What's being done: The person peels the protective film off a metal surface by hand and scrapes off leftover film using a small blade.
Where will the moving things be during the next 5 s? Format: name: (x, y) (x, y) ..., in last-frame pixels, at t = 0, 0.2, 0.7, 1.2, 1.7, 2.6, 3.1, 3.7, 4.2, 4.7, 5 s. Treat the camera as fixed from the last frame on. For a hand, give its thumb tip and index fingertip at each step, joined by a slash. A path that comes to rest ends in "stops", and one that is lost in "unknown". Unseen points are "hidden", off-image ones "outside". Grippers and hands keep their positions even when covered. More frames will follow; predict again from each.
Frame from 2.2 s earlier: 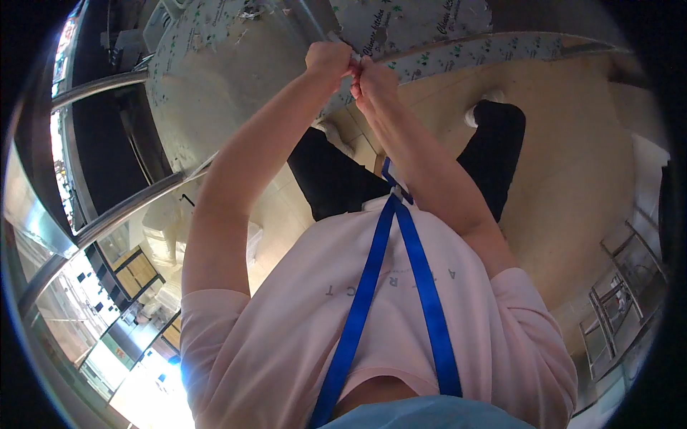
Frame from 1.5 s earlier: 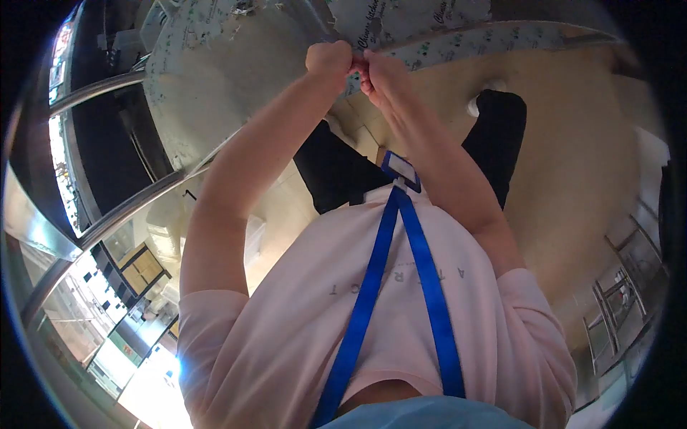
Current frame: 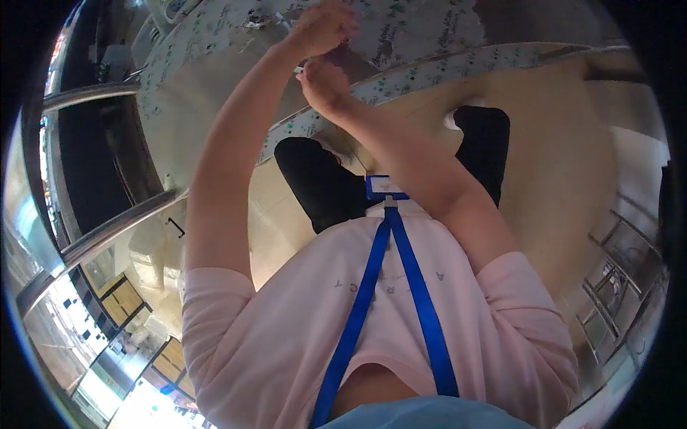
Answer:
small metal blade: (299, 69) hidden hidden hidden (308, 67) hidden hidden hidden hidden hidden (306, 91)
printed protective film: (403, 30) (403, 30) (377, 41) (370, 45) (372, 44) (384, 42) (384, 40) (380, 59) (389, 44) (438, 39) (438, 39)
left hand: (348, 36)/(355, 29) (350, 51)/(358, 44) (349, 47)/(357, 44) (354, 40)/(361, 37) outside (366, 52)/(373, 45) (368, 20)/(373, 16) (370, 60)/(377, 56) (403, 28)/(402, 28) outside outside
right hand: (298, 75)/(307, 68) (302, 78)/(308, 66) (360, 56)/(365, 48) (358, 46)/(370, 45) (359, 34)/(368, 28) (400, 13)/(408, 23) (383, 61)/(389, 56) (383, 66)/(387, 61) (405, 21)/(402, 32) (383, 3)/(389, 13) (296, 106)/(300, 85)

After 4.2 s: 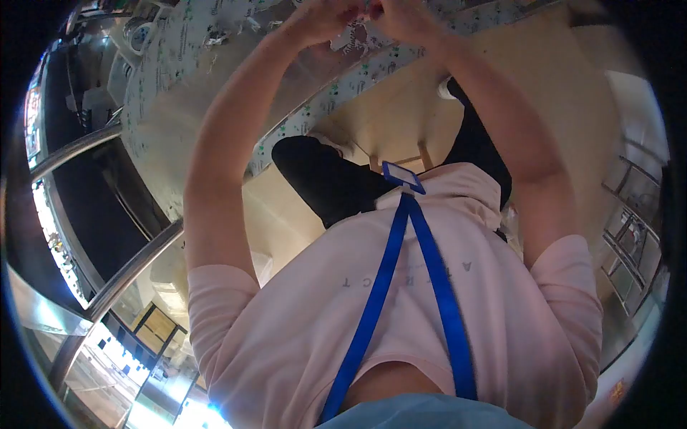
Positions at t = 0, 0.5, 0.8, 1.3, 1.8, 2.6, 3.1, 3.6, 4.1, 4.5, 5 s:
small metal blade: hidden hidden (282, 101) (292, 99) (293, 90) (356, 69) (358, 58) (358, 54) (358, 49) (342, 50) (308, 68)
printed protective film: (356, 32) (398, 14) stops
left hand: (367, 11)/(366, 11) outside outside (247, 97)/(246, 91) (276, 93)/(267, 87) (347, 65)/(350, 52) (344, 55)/(349, 42) (342, 56)/(346, 49) (340, 53)/(341, 46) (310, 66)/(315, 58) (318, 49)/(321, 35)
right hand: (370, 2)/(369, 14) outside (275, 119)/(273, 96) (319, 109)/(309, 101) (318, 89)/(320, 91) (374, 61)/(373, 68) (376, 46)/(377, 54) (372, 47)/(376, 54) (372, 44)/(372, 52) (366, 47)/(374, 52) (341, 35)/(345, 30)

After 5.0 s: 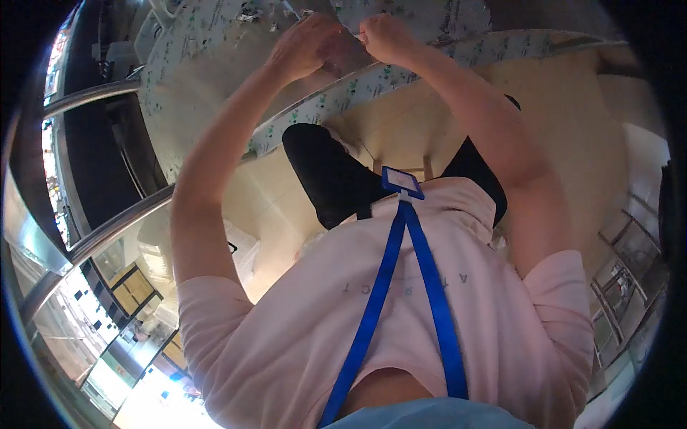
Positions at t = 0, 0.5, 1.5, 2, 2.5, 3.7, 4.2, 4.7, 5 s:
printed protective film: (408, 19) (376, 46) (377, 43) (381, 38) (376, 32) (364, 15) outside outside outside
left hand: (335, 46)/(340, 34) (357, 30)/(368, 30) (353, 23)/(362, 18) (349, 16)/(358, 9) (353, 13)/(355, 11) (341, 13)/(347, 8) outside outside outside
right hand: (360, 37)/(365, 33) (364, 26)/(375, 26) (366, 27)/(379, 31) (352, 10)/(365, 7) outside (349, 14)/(351, 3) outside unknown

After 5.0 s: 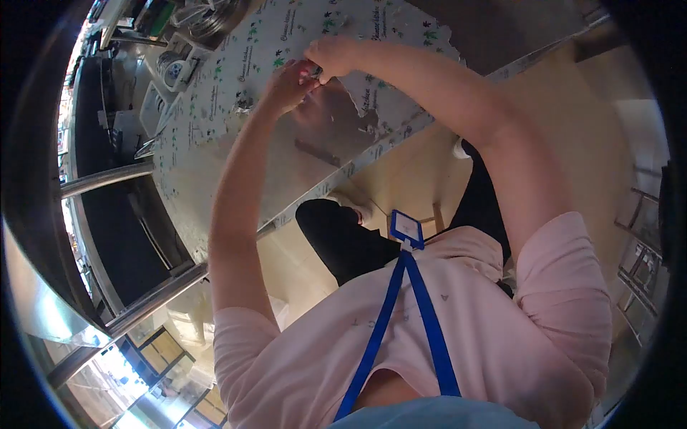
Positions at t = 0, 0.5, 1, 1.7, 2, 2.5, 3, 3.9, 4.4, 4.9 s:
small metal blade: (318, 153) (318, 153) (318, 153) (318, 153) (318, 153) (320, 164) (337, 161) (371, 156) (378, 150) (378, 144)
printed protective film: (319, 73) (407, 118) stops
crumpled film scraps: (244, 104) (244, 104) (244, 104) (254, 110) (221, 103) (258, 158) hidden hidden hidden hidden
left hand: (314, 77)/(314, 67) outside (232, 77)/(239, 81) (265, 104)/(266, 99) (226, 101)/(225, 97) (258, 148)/(257, 143) (266, 68)/(268, 71) (359, 157)/(365, 146) (361, 151)/(365, 144) (358, 150)/(363, 142)
right hand: (321, 78)/(314, 60) outside (295, 53)/(303, 56) (265, 91)/(262, 90) (260, 91)/(259, 89) (340, 185)/(336, 174) (375, 161)/(384, 154) (384, 153)/(379, 162) (388, 148)/(382, 157) (387, 148)/(378, 157)

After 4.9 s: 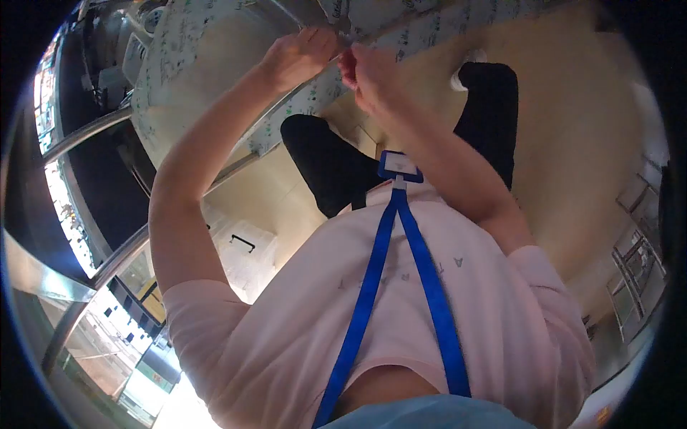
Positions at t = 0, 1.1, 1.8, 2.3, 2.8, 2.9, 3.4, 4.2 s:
small metal blade: (345, 45) (357, 47) (357, 41) (358, 35) (358, 31) (357, 31) (341, 50) (349, 37)
left hand: (321, 52)/(327, 44) (342, 40)/(345, 47) (342, 32)/(350, 41) (342, 27)/(347, 34) (337, 27)/(344, 34) (336, 29)/(341, 35) (324, 42)/(330, 48) (333, 32)/(336, 40)
right hand: (355, 49)/(344, 57) (370, 55)/(366, 61) (371, 45)/(362, 56) (373, 37)/(361, 47) (370, 35)/(361, 44) (371, 33)/(362, 42) (353, 50)/(351, 61) (364, 39)/(355, 47)

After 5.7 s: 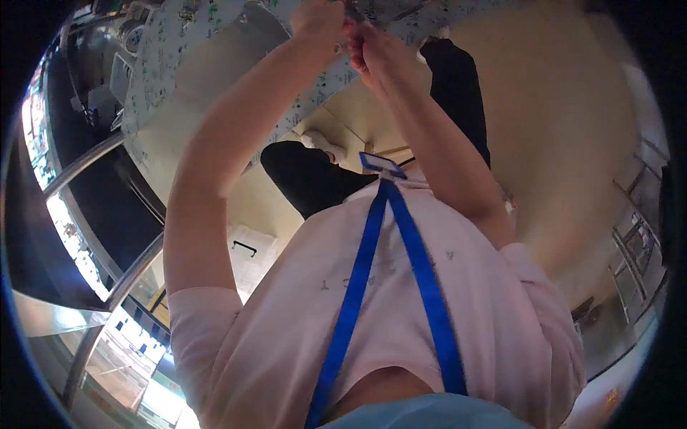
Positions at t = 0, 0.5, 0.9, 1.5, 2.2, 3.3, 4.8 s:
small metal blade: (353, 17) (287, 8) outside (316, 63) (317, 57) (313, 50) (330, 62)
left hand: (349, 12)/(348, 21) outside outside (198, 22)/(195, 19) (305, 52)/(310, 58) (301, 41)/(303, 53) (317, 56)/(321, 63)
right hand: (366, 25)/(355, 38) (295, 8)/(307, 15) outside/(311, 3) (329, 66)/(319, 82) (330, 59)/(326, 68) (329, 51)/(318, 60) (344, 67)/(332, 77)

